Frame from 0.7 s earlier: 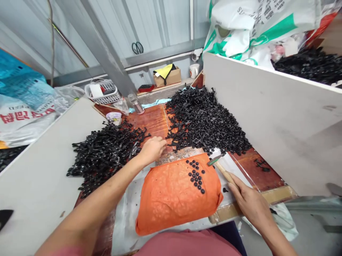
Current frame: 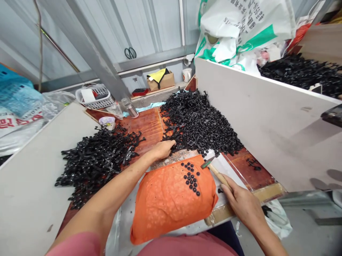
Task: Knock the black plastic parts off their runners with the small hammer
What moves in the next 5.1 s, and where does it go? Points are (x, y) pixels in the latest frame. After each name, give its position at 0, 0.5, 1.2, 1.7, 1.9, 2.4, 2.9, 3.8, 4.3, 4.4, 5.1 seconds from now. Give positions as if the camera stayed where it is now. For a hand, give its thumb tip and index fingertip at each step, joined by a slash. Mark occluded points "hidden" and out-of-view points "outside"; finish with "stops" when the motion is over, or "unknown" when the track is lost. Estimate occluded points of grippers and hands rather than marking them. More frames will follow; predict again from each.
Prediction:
small green-headed hammer with wooden handle: (221, 178) (218, 176) (220, 178) (221, 179) (221, 179) (220, 179) (221, 180) (204, 183) (217, 176) (220, 178) (218, 184)
black plastic runner with parts: (173, 147) (162, 149) (166, 180) (169, 178) (174, 176) (176, 177) (176, 178) (178, 181) (174, 176) (176, 176) (181, 184)
left hand: (169, 150)/(173, 148) (167, 152)/(163, 148) (167, 179)/(171, 180) (168, 179)/(165, 184) (171, 174)/(169, 184) (178, 176)/(174, 183) (177, 177)/(174, 183) (179, 176)/(175, 186) (174, 173)/(176, 167) (174, 174)/(175, 162) (183, 180)/(184, 179)
right hand: (224, 184)/(221, 174) (223, 184)/(220, 174) (223, 185)/(221, 174) (222, 185)/(221, 175) (222, 186)/(220, 175) (222, 186)/(220, 175) (222, 186)/(220, 175) (214, 194)/(205, 177) (219, 187)/(214, 172) (222, 187)/(219, 173) (220, 189)/(217, 177)

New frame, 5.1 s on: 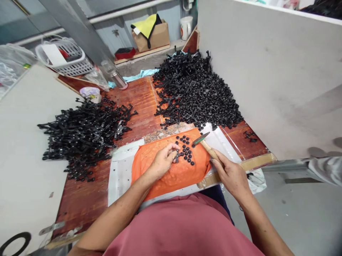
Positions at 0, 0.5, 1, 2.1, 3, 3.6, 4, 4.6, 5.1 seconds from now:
small green-headed hammer with wooden handle: (213, 155) (209, 162) (203, 160) (216, 156) (215, 158) (214, 158) (205, 159) (217, 152) (214, 156)
black plastic runner with parts: (176, 155) (177, 155) (178, 156) (174, 152) (177, 154) (178, 155) (178, 152) (179, 151) (166, 155)
left hand: (179, 152)/(179, 151) (179, 152)/(179, 150) (179, 151)/(178, 149) (173, 149)/(178, 148) (173, 152)/(181, 148) (174, 153)/(181, 149) (174, 152)/(177, 147) (175, 152)/(176, 155) (173, 149)/(167, 155)
right hand: (215, 160)/(213, 149) (214, 170)/(208, 154) (208, 167)/(203, 153) (209, 162)/(208, 155) (210, 163)/(209, 158) (210, 164)/(208, 160) (210, 168)/(205, 153) (217, 161)/(215, 146) (214, 162)/(212, 151)

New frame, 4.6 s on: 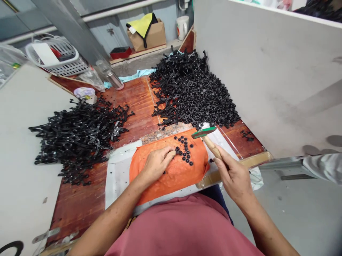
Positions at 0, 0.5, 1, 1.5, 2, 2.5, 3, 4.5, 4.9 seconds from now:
small green-headed hammer with wooden handle: (215, 151) (212, 155) (211, 154) (212, 156) (211, 158) (210, 157) (211, 158) (210, 158) (210, 166)
black plastic runner with parts: (178, 151) (165, 156) (162, 154) (168, 164) (172, 175) (175, 173) stops
left hand: (174, 152)/(175, 155) (171, 150)/(166, 156) (166, 151)/(160, 144) (167, 162)/(168, 163) (178, 158)/(174, 168) (182, 159)/(177, 167) (183, 160)/(175, 168) stops
right hand: (216, 161)/(214, 146) (213, 162)/(210, 151) (212, 162)/(210, 151) (212, 162)/(209, 152) (211, 162)/(208, 153) (211, 163)/(207, 153) (211, 163)/(207, 153) (211, 163)/(207, 153) (214, 172)/(208, 159)

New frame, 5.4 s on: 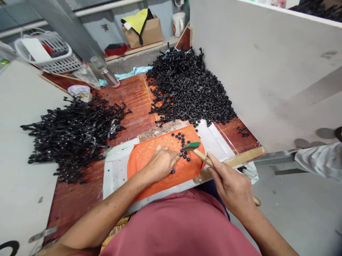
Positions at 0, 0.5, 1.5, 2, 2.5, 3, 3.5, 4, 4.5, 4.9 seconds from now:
small green-headed hammer with wooden handle: (207, 161) (204, 162) (214, 150) (214, 151) (215, 150) (214, 150) (214, 151) (214, 150) (213, 152) (204, 156)
black plastic runner with parts: hidden hidden hidden hidden (161, 165) (169, 167) (174, 156) stops
left hand: (179, 157)/(172, 165) (178, 157)/(172, 166) (149, 119)/(154, 120) (170, 111)/(173, 113) (147, 151)/(151, 151) (171, 163)/(165, 165) (174, 149)/(171, 159) (175, 151)/(171, 160) stops
right hand: (209, 170)/(205, 155) (209, 170)/(205, 155) (217, 154)/(213, 146) (216, 155)/(213, 147) (214, 156)/(215, 147) (214, 156)/(214, 147) (213, 157)/(214, 147) (213, 157)/(213, 147) (217, 159)/(213, 149) (209, 165)/(203, 150)

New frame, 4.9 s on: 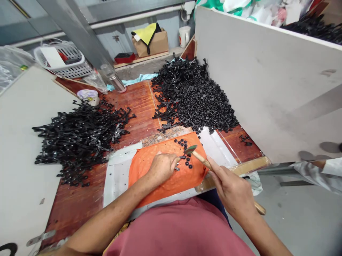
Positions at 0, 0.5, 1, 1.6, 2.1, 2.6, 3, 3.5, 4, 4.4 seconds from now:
small green-headed hammer with wooden handle: (207, 164) (219, 158) (213, 163) (214, 163) (215, 171) (207, 171) (219, 170) (214, 174) stops
left hand: (178, 158)/(174, 166) (175, 158)/(180, 153) (185, 160)/(181, 158) (187, 161)/(182, 160) (187, 161)/(181, 160) (186, 160)/(181, 160) (184, 159)/(179, 158) (186, 161)/(181, 160) stops
right hand: (211, 173)/(206, 158) (220, 167)/(218, 154) (216, 169)/(213, 158) (216, 169)/(213, 158) (220, 180)/(216, 164) (216, 181)/(211, 165) (221, 180)/(218, 164) (218, 181)/(214, 167) stops

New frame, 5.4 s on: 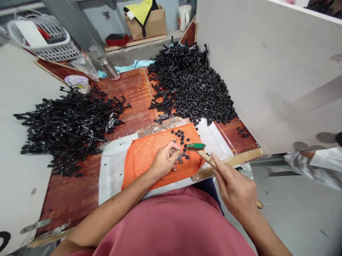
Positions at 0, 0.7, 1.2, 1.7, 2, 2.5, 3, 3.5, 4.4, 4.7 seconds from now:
small green-headed hammer with wooden handle: (212, 163) (203, 162) (190, 156) (206, 158) (214, 169) (211, 171) (214, 168) (206, 169) (205, 160) (203, 160)
black plastic runner with parts: (180, 158) (179, 158) (179, 166) (177, 172) (180, 164) (182, 164) (182, 163) (182, 163) (170, 144) (167, 148)
left hand: (183, 152)/(179, 152) (182, 150)/(178, 151) (179, 159)/(179, 158) (180, 165)/(186, 163) (179, 156)/(181, 159) (181, 157)/(182, 159) (178, 157)/(182, 155) (178, 159)/(182, 154) (176, 146)/(170, 139) (172, 150)/(174, 147)
right hand: (213, 170)/(209, 155) (208, 170)/(205, 156) (187, 162)/(184, 163) (197, 166)/(197, 160) (212, 177)/(209, 170) (211, 178)/(208, 170) (218, 178)/(215, 162) (215, 179)/(210, 162) (208, 168)/(206, 154) (206, 168)/(203, 154)

